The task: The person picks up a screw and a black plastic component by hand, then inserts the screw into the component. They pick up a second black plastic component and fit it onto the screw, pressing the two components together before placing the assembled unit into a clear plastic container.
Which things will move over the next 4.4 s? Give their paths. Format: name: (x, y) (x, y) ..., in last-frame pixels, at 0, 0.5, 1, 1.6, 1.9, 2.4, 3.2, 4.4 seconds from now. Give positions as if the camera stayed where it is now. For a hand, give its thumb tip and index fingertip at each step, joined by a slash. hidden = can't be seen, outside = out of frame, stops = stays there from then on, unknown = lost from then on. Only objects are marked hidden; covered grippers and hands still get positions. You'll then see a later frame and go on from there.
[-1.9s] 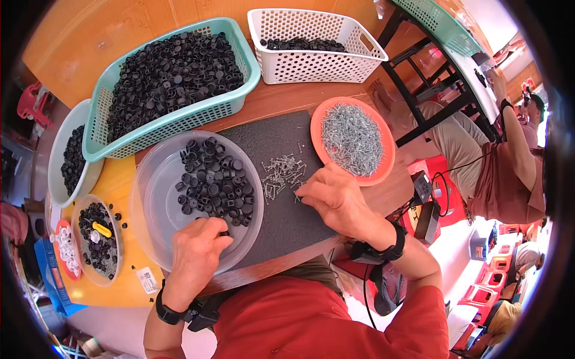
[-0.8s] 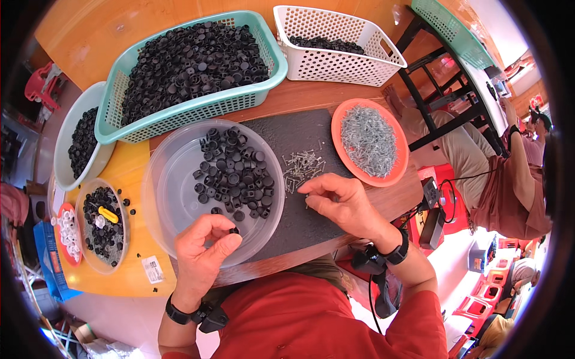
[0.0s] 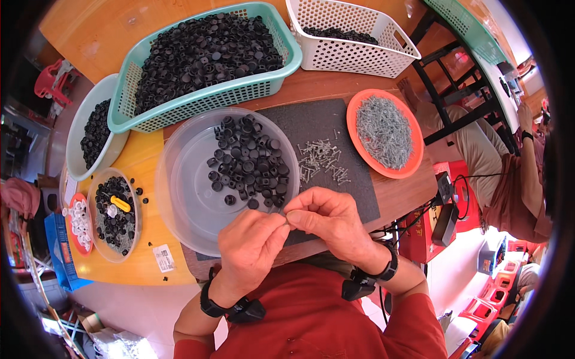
small black plastic insert: hidden hidden hidden (258, 225) (260, 224) (258, 227) (266, 229) (206, 218)
small silver screw: hidden hidden (283, 218) (267, 227) (266, 226) hidden hidden (213, 213)
left hand: (285, 226)/(282, 221) (283, 224)/(277, 220) (271, 221)/(271, 216) (248, 224)/(259, 214) (254, 228)/(258, 214) (257, 233)/(253, 212) (260, 234)/(252, 204) (199, 222)/(198, 211)
right hand: (295, 216)/(288, 212) (302, 203)/(305, 200) (288, 225)/(286, 208) (282, 230)/(277, 219) (277, 230)/(274, 221) (280, 236)/(271, 218) (274, 235)/(267, 214) (268, 207)/(250, 198)

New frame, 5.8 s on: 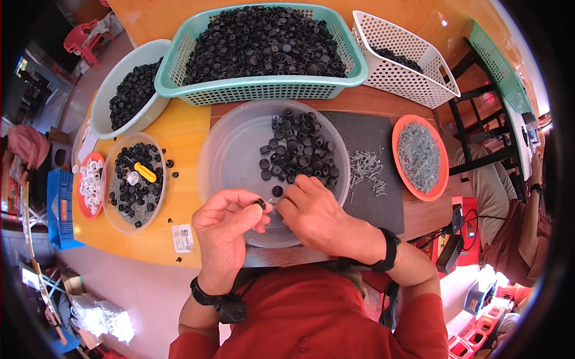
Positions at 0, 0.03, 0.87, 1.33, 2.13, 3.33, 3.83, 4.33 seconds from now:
small black plastic insert: (261, 205) (260, 204) (281, 217) (283, 217) (295, 219) (297, 224) stops
small silver screw: (270, 201) (269, 201) (289, 214) (291, 216) (305, 219) hidden hidden hidden
left hand: (253, 207)/(252, 199) (253, 207)/(252, 198) (275, 221)/(274, 209) (279, 222)/(275, 208) (293, 230)/(287, 213) (299, 233)/(290, 217) (300, 238)/(291, 215) (303, 239)/(292, 214)
right hand: (293, 221)/(293, 215) (292, 221)/(292, 215) (301, 230)/(299, 210) (308, 231)/(309, 208) (314, 226)/(308, 206) (310, 228)/(309, 207) (309, 230)/(306, 215) (312, 230)/(310, 220)

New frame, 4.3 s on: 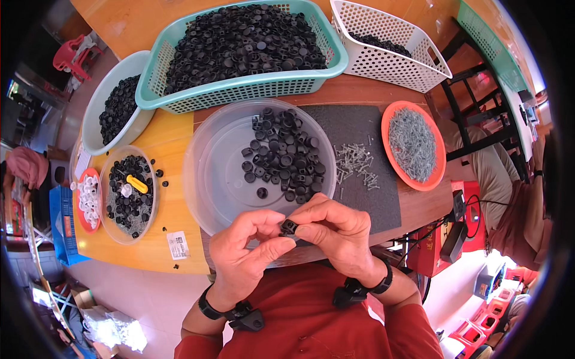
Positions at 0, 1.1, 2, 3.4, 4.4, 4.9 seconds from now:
small black plastic insert: (261, 193) (261, 193) (261, 193) (265, 196) (280, 212) (276, 209)
left hand: (289, 241)/(276, 215) (302, 243)/(292, 217) (305, 246)/(287, 230) (266, 205)/(263, 194) (279, 219)/(281, 203) (265, 206)/(286, 203)
right hand: (299, 231)/(295, 221) (301, 230)/(304, 224) (302, 239)/(300, 232) (337, 169)/(337, 153) (294, 214)/(288, 204) (293, 222)/(293, 206)

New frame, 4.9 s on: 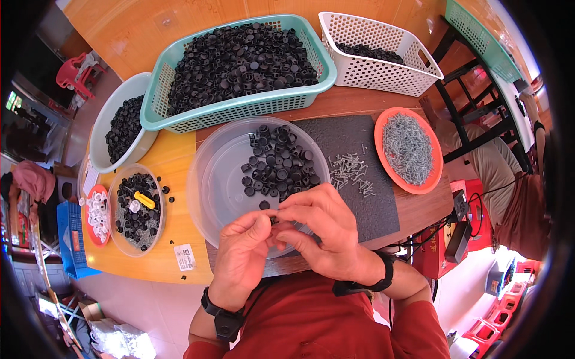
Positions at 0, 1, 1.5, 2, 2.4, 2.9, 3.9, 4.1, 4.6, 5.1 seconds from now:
small black plastic insert: (273, 220) (283, 228) (269, 230) (274, 228) (274, 230) (274, 231) (276, 233) (277, 235) (243, 223) (244, 220)
small silver screw: hidden hidden hidden hidden hidden hidden (284, 235) (274, 232) (252, 223) (254, 218)
left hand: (263, 217)/(283, 214) (279, 231)/(286, 218) (269, 232)/(269, 225) (272, 232)/(272, 223) (272, 234)/(275, 222) (270, 234)/(274, 223) (276, 241)/(273, 224) (277, 243)/(275, 225) (245, 228)/(244, 217) (245, 225)/(244, 215)
right hand: (290, 231)/(288, 216) (303, 225)/(290, 215) (350, 204)/(351, 195) (341, 206)/(342, 199) (351, 212)/(348, 206) (323, 224)/(322, 213) (290, 237)/(292, 230) (291, 236)/(290, 229) (287, 222)/(281, 205) (277, 221)/(273, 214)

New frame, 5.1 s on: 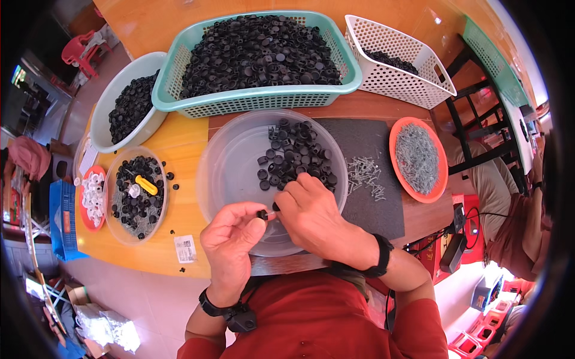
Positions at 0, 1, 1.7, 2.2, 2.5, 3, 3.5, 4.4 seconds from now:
small black plastic insert: (262, 215) (278, 225) (291, 226) (294, 228) (295, 230) (297, 231) (300, 233) (302, 236)
small silver screw: (271, 214) (286, 224) (302, 226) hidden hidden hidden hidden hidden
black plastic cap: (276, 206) (298, 224) (304, 225) (304, 225) (303, 225) (300, 228) (303, 231) (305, 234)
left hand: (262, 220)/(260, 209) (274, 231)/(276, 215) (291, 238)/(286, 219) (295, 238)/(289, 222) (298, 236)/(291, 223) (300, 243)/(289, 225) (303, 245)/(295, 222) (310, 246)/(301, 225)
right hand: (289, 218)/(286, 210) (302, 235)/(302, 216) (313, 235)/(307, 212) (312, 234)/(306, 211) (311, 234)/(306, 212) (308, 234)/(301, 217) (310, 236)/(306, 224) (311, 234)/(311, 229)

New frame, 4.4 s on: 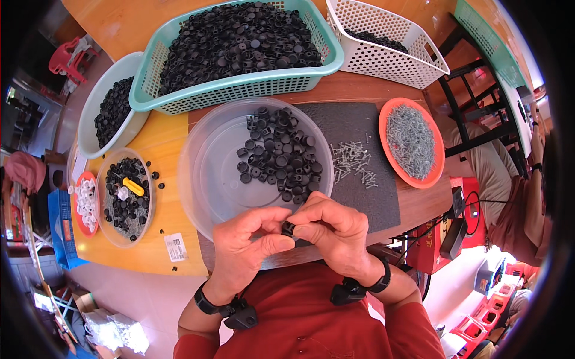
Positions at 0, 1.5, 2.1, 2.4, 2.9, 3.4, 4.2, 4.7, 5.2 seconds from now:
left hand: (295, 241)/(284, 218) (275, 234)/(264, 211) outside outside (291, 281)/(295, 273) (266, 229)/(267, 229) (266, 221)/(265, 220) unknown
right hand: (297, 228)/(295, 223) (372, 106)/(374, 99) (405, 89)/(403, 79) (369, 176)/(369, 172) (351, 194)/(337, 184) (362, 190)/(346, 176) (363, 196)/(359, 190) (371, 200)/(361, 191) (351, 211)/(347, 205)

